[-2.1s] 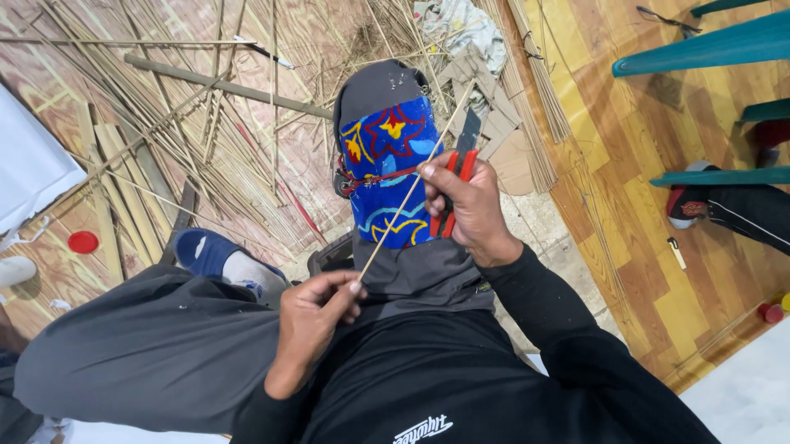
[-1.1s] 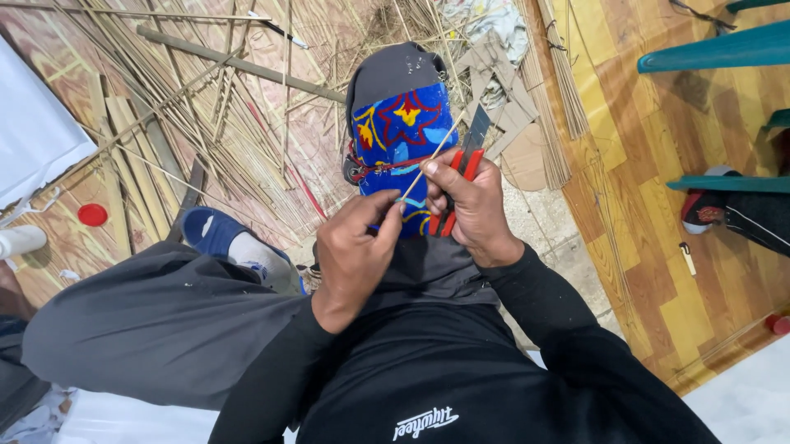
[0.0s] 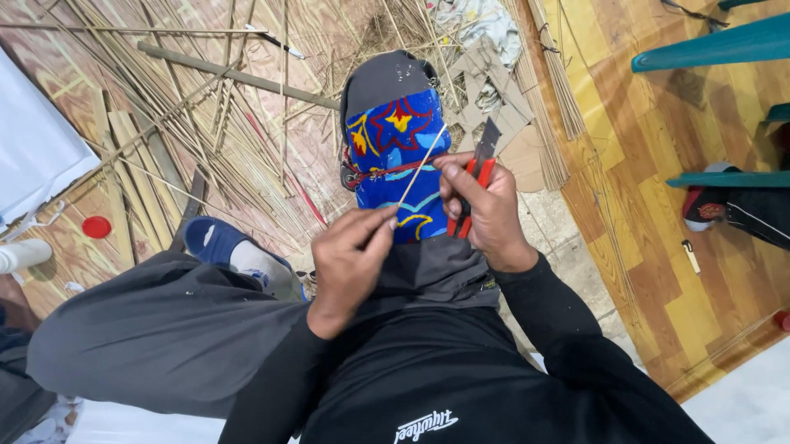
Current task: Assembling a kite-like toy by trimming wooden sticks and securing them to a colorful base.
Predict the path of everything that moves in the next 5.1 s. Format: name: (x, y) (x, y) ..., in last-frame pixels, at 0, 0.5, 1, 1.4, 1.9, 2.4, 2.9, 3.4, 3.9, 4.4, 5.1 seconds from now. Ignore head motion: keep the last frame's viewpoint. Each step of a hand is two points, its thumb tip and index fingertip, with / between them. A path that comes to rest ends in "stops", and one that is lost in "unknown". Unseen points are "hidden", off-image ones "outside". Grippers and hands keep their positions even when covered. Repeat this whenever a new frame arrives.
thin bamboo stick: (397, 207) (375, 260) (372, 265) (373, 269) (379, 259) (422, 212) (424, 217) (373, 266) (370, 258) (367, 263) (369, 256)
red utility knife: (475, 178) (449, 192) (446, 195) (452, 187) (453, 196) (484, 172) (499, 162) (474, 164) (436, 188) (438, 177) (438, 176)
left hand: (393, 218)/(397, 207) (395, 214)/(397, 198) (397, 213)/(399, 199) (400, 204)/(403, 197) (400, 195)/(403, 190) (411, 222)/(420, 211) (414, 229)/(418, 217) (398, 199)/(397, 189) (392, 190)/(393, 183) stops
right hand: (449, 165)/(439, 160) (415, 194)/(416, 190) (411, 192)/(417, 190) (422, 193)/(423, 183) (433, 197)/(432, 171) (449, 179)/(454, 160) (480, 162)/(488, 149) (443, 190)/(433, 174) (416, 199)/(405, 179) (416, 187)/(408, 168) (417, 185)/(408, 168)

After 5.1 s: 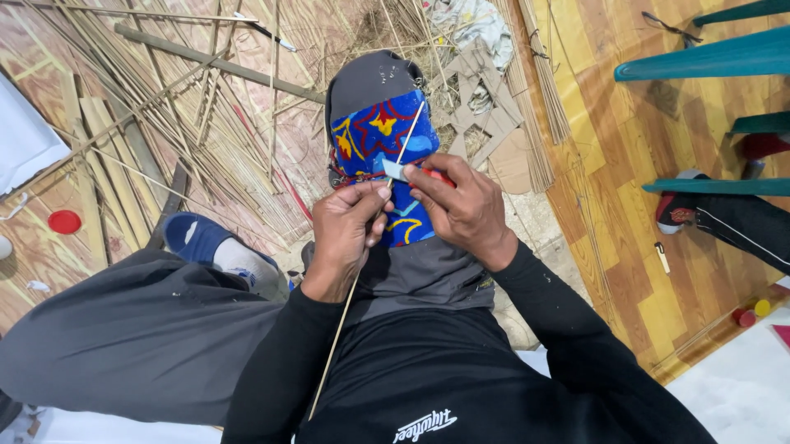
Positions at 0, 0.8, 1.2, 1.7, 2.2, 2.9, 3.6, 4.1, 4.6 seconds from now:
thin bamboo stick: (363, 258) (361, 260) (361, 258) (361, 258) (359, 258) (351, 270) (362, 257) stops
left hand: (384, 190)/(386, 182) (381, 194)/(382, 189) (381, 193)/(381, 188) (381, 194)/(382, 187) (377, 194)/(379, 187) (370, 204)/(373, 196) (379, 194)/(381, 189) (377, 192)/(378, 184) (376, 189)/(377, 182)

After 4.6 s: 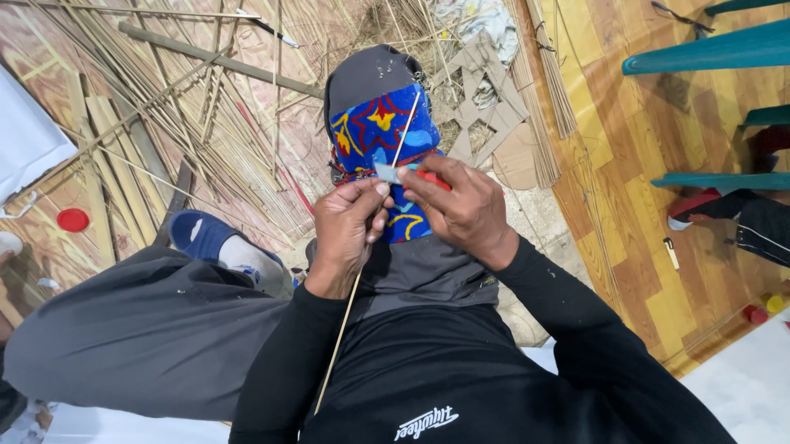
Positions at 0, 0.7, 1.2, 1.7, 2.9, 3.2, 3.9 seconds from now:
thin bamboo stick: (364, 253) (362, 254) (361, 257) (348, 283) (351, 286) (348, 288) (357, 259)
red utility knife: (430, 179) (440, 158) (436, 160) (438, 146) (439, 151) (440, 151) (434, 161)
left hand: (381, 187)/(383, 180) (381, 188)/(382, 180) (378, 191)/(381, 183) (365, 213)/(368, 205) (369, 218)/(371, 210) (365, 221)/(368, 213) (371, 185)/(376, 177)
right hand: (408, 187)/(399, 170) (417, 167)/(410, 149) (414, 170)/(407, 152) (416, 154)/(409, 134) (416, 158)/(410, 140) (415, 157)/(409, 141) (411, 169)/(406, 154)

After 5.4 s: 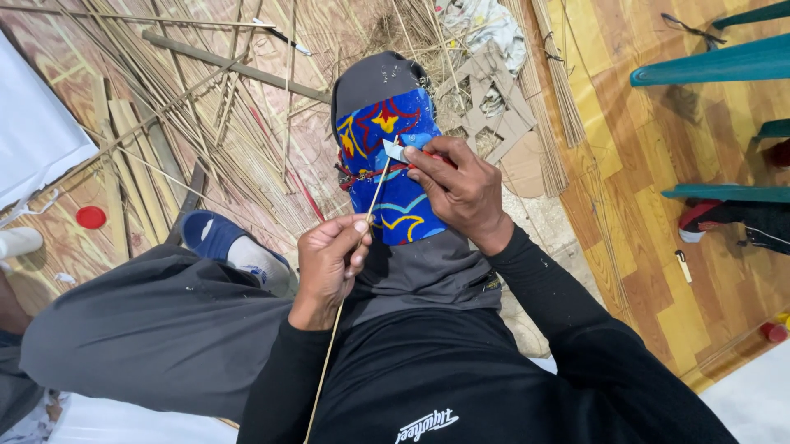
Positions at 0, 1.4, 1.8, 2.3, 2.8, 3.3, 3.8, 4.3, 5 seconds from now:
thin bamboo stick: (343, 294) (350, 280) (345, 283) (366, 250) (354, 273) (341, 287) (365, 245) (354, 272) (363, 255)
left hand: (360, 223)/(364, 215) (369, 207)/(373, 201) (358, 213)/(362, 205) (382, 176)/(384, 170) (373, 198)/(375, 191) (354, 215)/(358, 208) (379, 167)/(382, 162) (371, 198)/(378, 191) (377, 184)/(382, 178)
right hand: (411, 166)/(407, 150) (410, 163)/(404, 145) (411, 166)/(405, 148) (412, 177)/(401, 162) (412, 165)/(407, 147) (412, 163)/(409, 147) (409, 172)/(402, 158) (409, 165)/(405, 147) (407, 181)/(399, 165)

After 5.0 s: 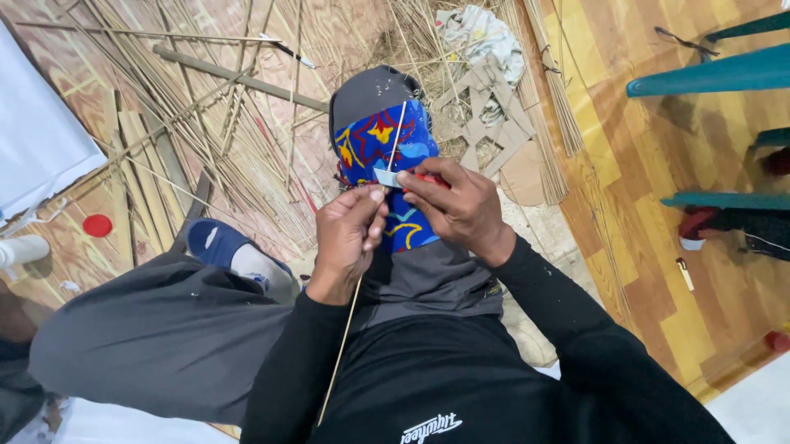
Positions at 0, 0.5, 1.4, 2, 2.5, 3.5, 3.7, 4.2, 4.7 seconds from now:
thin bamboo stick: (363, 263) (367, 261) (353, 286) (355, 290) (367, 281) (377, 244) (380, 242) (384, 236) (362, 273)
red utility knife: (427, 181) (429, 184) (433, 171) (431, 198) (429, 203) (424, 208) (427, 207) (433, 201) (453, 169)
left hand: (377, 193)/(382, 187) (381, 191)/(383, 185) (372, 213)/(376, 207) (371, 243)/(370, 232) (378, 249)/(377, 237) (376, 249)/(376, 239) (378, 250)/(377, 239) (379, 240)/(378, 233) (382, 197)/(383, 188)
right hand: (406, 190)/(399, 174) (409, 192)/(400, 175) (409, 178)/(404, 161) (429, 186)/(413, 178) (396, 205)/(407, 204) (395, 211)/(394, 210) (397, 210)/(397, 211) (404, 203)/(403, 204) (451, 169)/(444, 144)

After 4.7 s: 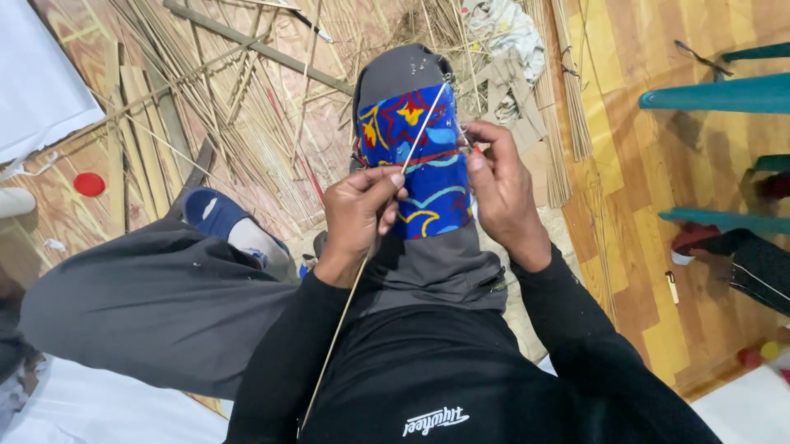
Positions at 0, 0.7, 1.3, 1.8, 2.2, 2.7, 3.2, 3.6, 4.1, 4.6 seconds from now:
thin bamboo stick: (368, 253) (371, 241) (368, 244) (361, 255) (369, 238) (379, 225) (375, 227) (374, 228) (372, 235) (351, 275)
red utility knife: (475, 153) (444, 170) (444, 168) (449, 159) (446, 162) (451, 147) stops
left hand: (396, 176)/(397, 168) (395, 170)/(398, 164) (392, 175)/(394, 167) (387, 185)/(388, 177) (393, 164)/(394, 157) (405, 152)/(404, 146) (398, 155)/(397, 149) (396, 157)/(394, 149) (393, 170)/(395, 163) (373, 204)/(374, 194)
right hand: (474, 152)/(467, 126) (423, 180)/(415, 164) (422, 177)/(415, 159) (426, 166)/(421, 146) (425, 170)/(418, 151) (426, 153)/(420, 138) (422, 157)/(415, 138) stops

